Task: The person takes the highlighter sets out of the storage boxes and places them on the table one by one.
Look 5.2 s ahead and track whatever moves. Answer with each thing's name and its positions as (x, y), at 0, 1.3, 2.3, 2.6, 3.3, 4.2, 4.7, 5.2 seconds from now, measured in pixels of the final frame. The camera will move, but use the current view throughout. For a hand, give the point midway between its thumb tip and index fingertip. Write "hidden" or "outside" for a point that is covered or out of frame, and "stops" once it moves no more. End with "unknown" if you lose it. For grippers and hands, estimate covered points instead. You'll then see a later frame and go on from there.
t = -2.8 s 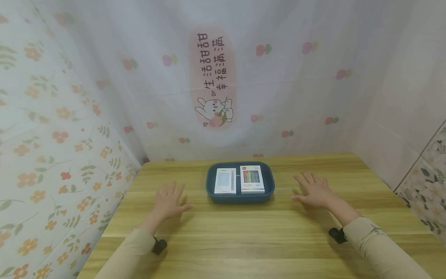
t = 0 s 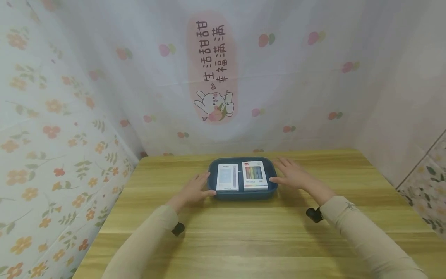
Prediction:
right hand: (273, 170) (260, 170) (247, 171) (245, 171) (245, 171) (247, 170) stops

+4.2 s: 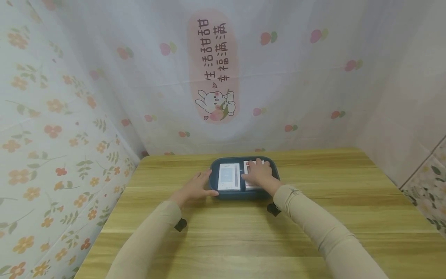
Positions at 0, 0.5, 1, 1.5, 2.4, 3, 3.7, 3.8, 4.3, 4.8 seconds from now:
white highlighter box with multicolored pens: (256, 175) (256, 175) (257, 175) (257, 173) (277, 180) (295, 199) (296, 210) (296, 213) (292, 222) (288, 227)
right hand: (249, 169) (249, 169) (250, 169) (251, 166) (271, 172) (285, 189) (287, 200) (286, 202) (283, 214) (278, 219)

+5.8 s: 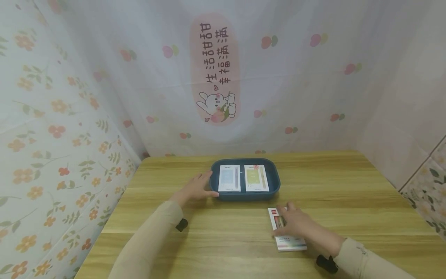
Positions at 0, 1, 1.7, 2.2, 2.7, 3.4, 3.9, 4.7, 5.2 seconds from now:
right hand: (277, 222) (276, 223) (273, 222) (273, 222) (277, 214) (276, 191) (260, 172) (250, 172) (249, 174)

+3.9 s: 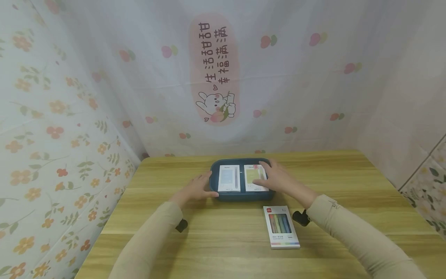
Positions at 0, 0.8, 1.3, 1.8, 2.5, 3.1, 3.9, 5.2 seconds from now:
right hand: (260, 172) (250, 172) (249, 174) (248, 173) (249, 173) (250, 173) (249, 170) (245, 175)

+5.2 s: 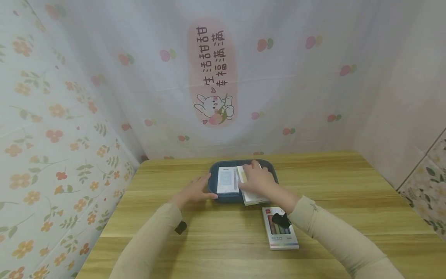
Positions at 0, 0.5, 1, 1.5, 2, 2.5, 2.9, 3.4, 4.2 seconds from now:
white highlighter box with yellow-green label: (253, 184) (254, 199) (250, 218) (244, 236) (244, 234) (245, 232) (245, 231) (251, 229) (255, 229)
right hand: (244, 176) (244, 191) (240, 210) (234, 229) (235, 228) (234, 247) (237, 249) (239, 242) (242, 240)

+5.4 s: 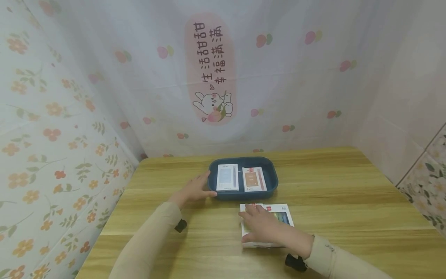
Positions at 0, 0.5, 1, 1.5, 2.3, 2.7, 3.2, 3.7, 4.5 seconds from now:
right hand: (242, 228) (248, 202) (249, 183) (247, 172) (244, 175) (245, 177) stops

